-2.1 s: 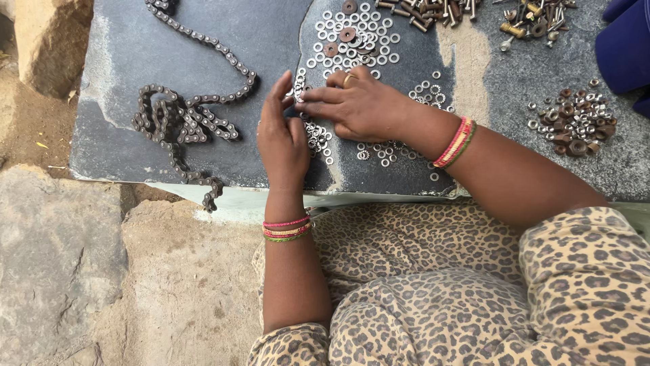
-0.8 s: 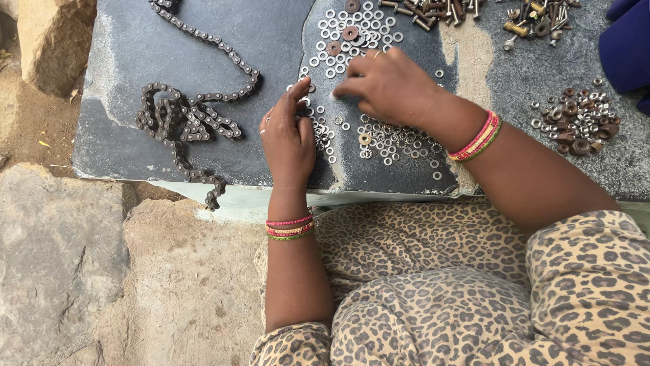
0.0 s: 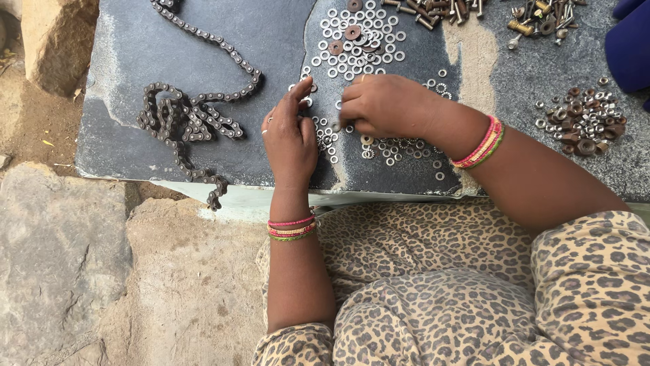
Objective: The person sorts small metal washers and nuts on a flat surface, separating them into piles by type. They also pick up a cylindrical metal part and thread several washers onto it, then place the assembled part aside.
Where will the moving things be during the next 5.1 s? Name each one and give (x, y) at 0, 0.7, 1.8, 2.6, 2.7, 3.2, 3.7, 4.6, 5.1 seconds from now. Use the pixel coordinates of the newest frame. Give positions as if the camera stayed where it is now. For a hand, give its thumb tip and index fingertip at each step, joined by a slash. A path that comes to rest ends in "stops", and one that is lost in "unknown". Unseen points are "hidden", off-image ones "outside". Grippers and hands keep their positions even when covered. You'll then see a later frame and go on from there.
left hand: (300, 121)/(307, 81) (301, 121)/(307, 82) (302, 121)/(309, 83) (302, 119)/(309, 83) (302, 119)/(308, 82) (298, 121)/(302, 79) (300, 120)/(306, 80) (276, 114)/(272, 80) (282, 113)/(280, 80)
right hand: (356, 128)/(347, 124) (365, 112)/(354, 119) (369, 117)/(352, 113) (358, 131)/(338, 122) (357, 146)/(343, 148) (366, 121)/(359, 123) (353, 141)/(351, 136) (343, 148)/(342, 147) (344, 138)/(316, 138)

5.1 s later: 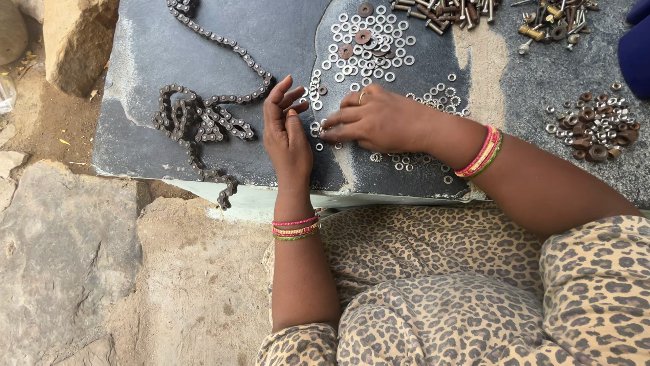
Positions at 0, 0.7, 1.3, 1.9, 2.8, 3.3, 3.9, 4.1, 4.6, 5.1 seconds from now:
left hand: (290, 113)/(288, 81) (286, 114)/(286, 80) (285, 117)/(284, 83) (299, 110)/(285, 74) (304, 112)/(298, 74) (298, 114)/(287, 78) stops
right hand: (351, 138)/(323, 138) (368, 118)/(356, 120) (342, 147)/(314, 129) (345, 114)/(319, 82) (368, 108)/(357, 107) (347, 117)/(332, 107) (381, 92)/(376, 98) (391, 75)/(370, 71) (393, 66)/(378, 71) (372, 93)/(360, 90)

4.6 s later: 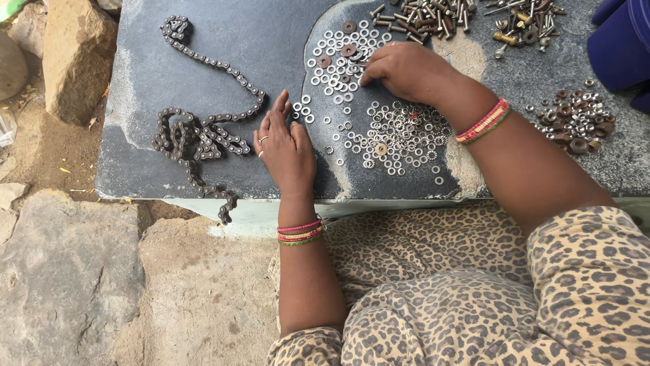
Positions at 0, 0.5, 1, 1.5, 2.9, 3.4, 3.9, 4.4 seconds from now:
pile of small silver washers: (399, 135) (399, 135) (399, 135) (399, 135) (397, 143) (387, 148) (366, 145) (332, 155)
left hand: (294, 127)/(283, 92) (293, 128)/(283, 94) (293, 128)/(283, 94) (285, 126)/(275, 95) (390, 170)/(349, 115) (389, 169)/(347, 110) (386, 168)/(332, 107) (375, 180)/(300, 123)
right hand: (379, 77)/(365, 82) (360, 102)/(348, 101) (347, 111)/(331, 91) (334, 125)/(309, 105) (419, 141)/(415, 72) (411, 168)/(376, 97) (380, 176)/(351, 111) (338, 174)/(312, 125)

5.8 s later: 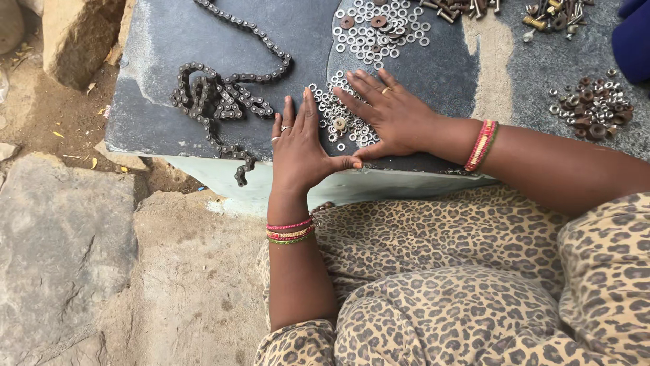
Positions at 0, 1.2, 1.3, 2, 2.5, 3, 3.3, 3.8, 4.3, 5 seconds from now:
pile of small silver washers: (342, 115) (396, 106) (396, 106) (396, 106) (396, 106) (396, 106) (396, 106) (396, 106) (367, 107) (349, 110)
brass washer: (339, 123) (323, 109) (325, 111) (338, 126) (353, 88) (368, 51) (377, 29) (377, 42) (377, 56) (377, 56)
left hand: (363, 173)/(305, 91) (319, 114)/(320, 104) (319, 122)/(329, 107) (333, 125)/(327, 127) (359, 107)/(353, 102) (362, 114)/(349, 92) (334, 92)/(319, 71) (393, 129)/(339, 76) (357, 111)/(348, 73) (327, 97)/(319, 71)
right hand: (354, 162)/(336, 90) (350, 114)/(352, 102) (352, 114)/(354, 101) (371, 67)/(372, 64) (360, 103)/(342, 103) (362, 115)/(346, 110) (386, 46)/(377, 34) (367, 103)/(359, 106) (437, 90)/(430, 90) (397, 119)/(390, 117)

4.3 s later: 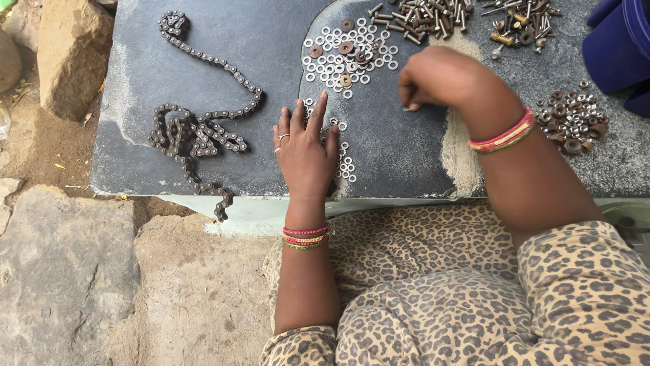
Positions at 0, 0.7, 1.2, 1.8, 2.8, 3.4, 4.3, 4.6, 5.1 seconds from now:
pile of small silver washers: (330, 137) (319, 135) (314, 129) stops
left hand: (335, 128)/(323, 93) (303, 118)/(293, 93) (287, 123)/(279, 102) (291, 121)/(283, 101) (292, 122)/(284, 102) (294, 121)/(286, 102) (294, 120)/(287, 100) (287, 120)/(281, 100) (274, 121)/(275, 102)
right hand: (414, 104)/(406, 104) (374, 135)/(368, 132) (403, 95)/(397, 91) (349, 148)/(340, 141) (395, 89)/(388, 82) (431, 50)/(423, 45) (359, 171)/(349, 163) (339, 170)/(325, 164) (368, 130)/(355, 131)

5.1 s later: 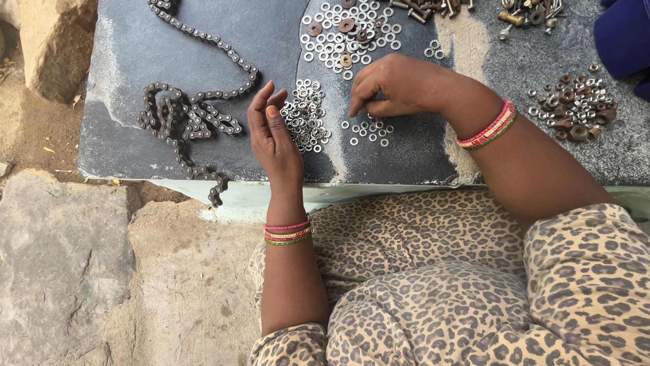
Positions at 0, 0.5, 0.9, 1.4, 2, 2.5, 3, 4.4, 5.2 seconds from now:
left hand: (269, 108)/(270, 87) (273, 108)/(271, 88) (273, 108)/(271, 88) (273, 109)/(271, 90) (275, 106)/(273, 86) (296, 114)/(289, 91) (308, 116)/(305, 100) (304, 120)/(309, 104) (315, 114)/(311, 105)
right hand: (367, 118)/(354, 119) (343, 132)/(328, 122) (325, 136)/(321, 127) (405, 61)/(396, 49) (342, 109)/(322, 92) (331, 118)/(326, 111) (330, 107)/(319, 98) (342, 105)/(330, 96) (340, 120)/(342, 109)

